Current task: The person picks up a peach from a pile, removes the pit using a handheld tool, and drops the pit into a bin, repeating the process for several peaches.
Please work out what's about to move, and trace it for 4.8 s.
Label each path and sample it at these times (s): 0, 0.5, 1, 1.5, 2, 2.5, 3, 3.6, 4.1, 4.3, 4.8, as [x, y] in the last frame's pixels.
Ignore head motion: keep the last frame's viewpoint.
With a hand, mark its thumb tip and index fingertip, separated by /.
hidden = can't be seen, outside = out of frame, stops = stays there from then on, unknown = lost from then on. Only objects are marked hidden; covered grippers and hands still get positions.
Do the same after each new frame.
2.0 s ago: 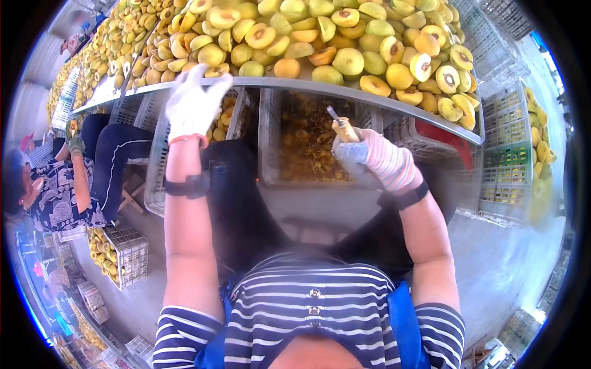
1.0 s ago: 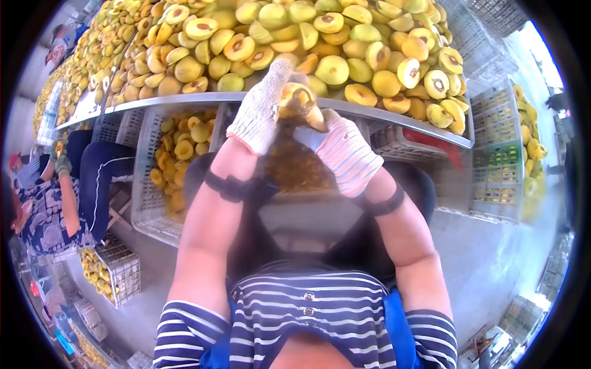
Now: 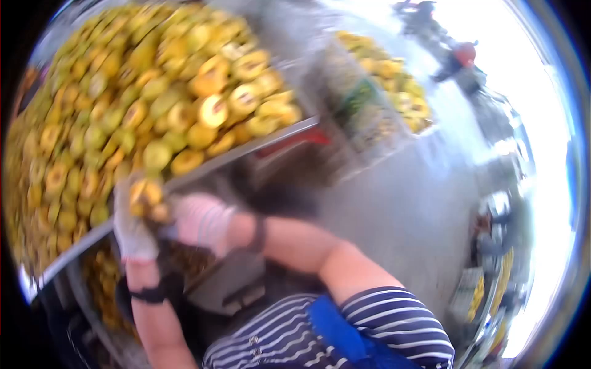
wooden-handled pitting tool: [159, 211] [164, 202] [156, 213] [156, 222] [160, 234] [171, 244] [187, 234] [174, 227] [179, 222] [183, 207] [158, 201]
orange-yellow peach half: [145, 196] [143, 195] [141, 205] [143, 209] [154, 219] [142, 237] [101, 280] [164, 226] hidden hidden hidden
yellow peach half: [122, 172] [122, 172] [122, 172] [122, 172] [122, 172] [122, 172] [122, 172] [122, 172] [122, 172] [124, 166] [125, 197]
left hand: [122, 181]/[139, 171] [118, 181]/[136, 174] [122, 187]/[132, 179] [126, 187]/[138, 184] [150, 193]/[156, 198] [118, 205]/[133, 201] [74, 252]/[83, 248] [159, 198]/[160, 199] [97, 231]/[74, 218] [130, 173]/[118, 158] [105, 195]/[112, 179]
right hand: [176, 239]/[169, 220] [173, 222]/[160, 212] [162, 225]/[168, 221] [168, 229]/[167, 226] [166, 261]/[178, 261] [180, 267]/[194, 263] [195, 259]/[202, 251] [170, 242]/[162, 215] [187, 240]/[187, 218] [181, 222]/[187, 204] [162, 223]/[150, 217]

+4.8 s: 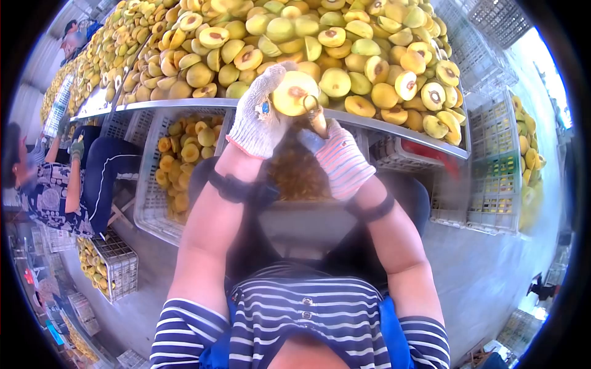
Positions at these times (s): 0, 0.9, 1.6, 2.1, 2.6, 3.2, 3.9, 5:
wooden-handled pitting tool: [317, 119] [312, 122] [318, 140] [317, 141] [323, 148] [345, 127] [345, 107] [306, 134]
yellow peach half: [295, 93] [294, 106] [312, 121] [313, 124] [307, 117] hidden hidden hidden
yellow peach half: hidden [268, 74] [268, 74] [268, 74] [268, 74] [276, 65] [323, 106] [291, 114]
left hand: [281, 76]/[296, 70] [273, 76]/[290, 78] [310, 104]/[316, 106] [320, 94]/[333, 103] [310, 87]/[323, 92] [275, 67]/[270, 68] [309, 111]/[319, 93] [294, 84]/[308, 95]
right hand: [305, 139]/[297, 126] [307, 142]/[303, 128] [315, 160]/[315, 149] [306, 155]/[309, 162] [319, 167]/[317, 173] [327, 137]/[331, 140] [323, 114]/[325, 102] [291, 146]/[288, 145]

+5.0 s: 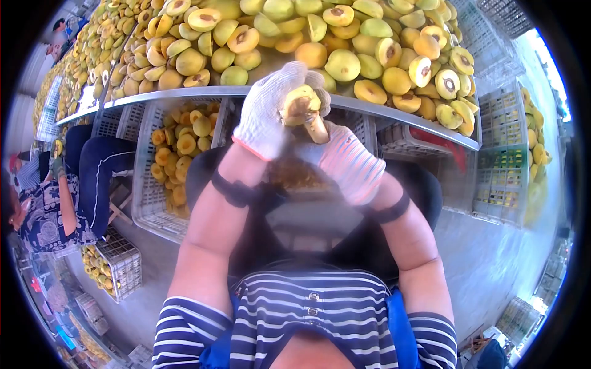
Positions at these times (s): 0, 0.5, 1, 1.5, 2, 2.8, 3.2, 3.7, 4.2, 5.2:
wooden-handled pitting tool: [315, 125] [315, 130] [314, 143] [334, 160] [356, 98] [310, 126] [321, 112] [318, 109] [320, 108] [312, 127]
yellow peach half: [298, 104] [314, 106] [319, 116] hidden hidden hidden hidden hidden hidden hidden
orange peach half: [311, 55] [311, 55] [311, 55] [311, 55] [317, 78] [296, 105] [295, 98] [286, 83] [310, 83] [312, 101]
left hand: [301, 69]/[316, 81] [307, 66]/[323, 80] [326, 85]/[337, 100] [307, 55]/[292, 34] [307, 93]/[309, 53] [295, 66]/[307, 72] [281, 60]/[301, 63] [260, 58]/[291, 59] [291, 69]/[295, 61] [302, 68]/[308, 72]
right hand: [298, 140]/[295, 138] [298, 148]/[303, 158] [306, 169]/[308, 168] [347, 175]/[351, 167] [340, 111]/[338, 114] [288, 143]/[295, 131] [294, 129]/[296, 112] [300, 126]/[306, 118] [298, 109]/[297, 113] [287, 139]/[284, 144]

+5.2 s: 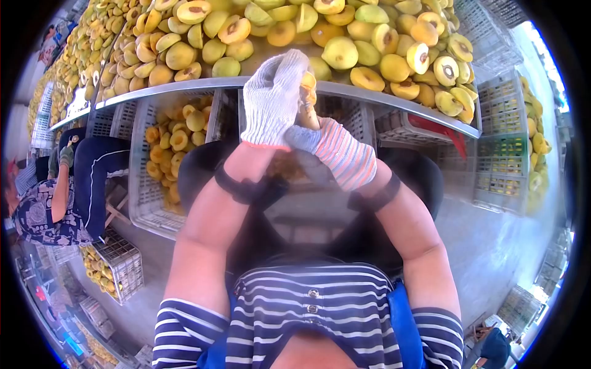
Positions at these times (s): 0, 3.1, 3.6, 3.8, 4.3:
wooden-handled pitting tool: [308, 116] [333, 109] [327, 98] [319, 108] [319, 112]
yellow-green peach half: [340, 53] [322, 66] [315, 75] [315, 81] [318, 86]
left hand: [297, 55]/[302, 59] [339, 76]/[329, 42] [296, 43]/[314, 43] [304, 49]/[317, 48] [315, 52]/[323, 58]
right hand: [283, 130]/[280, 135] [324, 120]/[329, 113] [302, 108]/[302, 102] [296, 119]/[295, 120] [304, 128]/[309, 141]

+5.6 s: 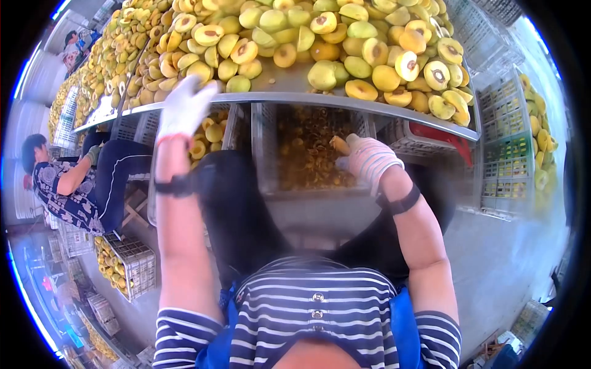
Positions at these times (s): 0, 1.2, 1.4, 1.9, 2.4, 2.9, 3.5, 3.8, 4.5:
wooden-handled pitting tool: [340, 145] [307, 115] [299, 126] [298, 126] [325, 140] [320, 109] [300, 111] [298, 120] [299, 128]
golden peach half: [284, 54] [288, 93] [288, 103] [304, 108] hidden hidden hidden hidden hidden
pale green peach half: [322, 76] [322, 76] [322, 76] [322, 76] [322, 76] [296, 83] [289, 90] [294, 98] [306, 106]
left hand: [215, 84]/[198, 78] [275, 65]/[297, 71] [283, 69]/[298, 82] [292, 69]/[312, 86] [279, 70]/[247, 55] [278, 53]/[299, 58] [277, 67]/[288, 67] [277, 66]/[294, 75] [290, 70]/[308, 82]
right hand: [337, 159]/[349, 150] [296, 130]/[306, 112] [286, 142]/[295, 130] [302, 136]/[302, 152] [321, 154]/[337, 148] [301, 121]/[311, 126] [285, 123]/[289, 129] [282, 130]/[285, 141] [285, 141]/[290, 154]

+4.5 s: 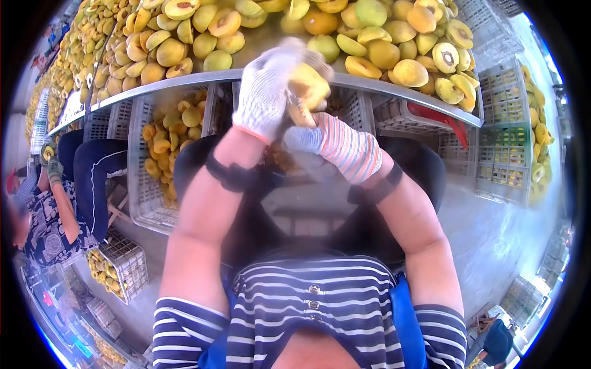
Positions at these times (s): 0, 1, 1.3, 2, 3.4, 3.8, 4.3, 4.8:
wooden-handled pitting tool: [300, 113] [363, 88] [314, 92] [310, 83] [316, 97] [307, 113] [314, 106] [303, 109]
green peach half: [322, 48] [327, 42] [280, 58] [286, 62] hidden [304, 87] [316, 83] [303, 80]
left hand: [289, 42]/[309, 57] [340, 42]/[320, 27] [246, 25]/[280, 34] [258, 37]/[282, 30] [299, 47]/[311, 50] [299, 44]/[311, 61] [323, 47]/[325, 63] [285, 46]/[299, 50]
right hand: [284, 131]/[289, 145] [337, 99]/[344, 102] [293, 109]/[293, 101] [290, 122]/[285, 103] [296, 117]/[297, 112] [291, 131]/[301, 144] [278, 116]/[278, 119] [280, 130]/[279, 136]

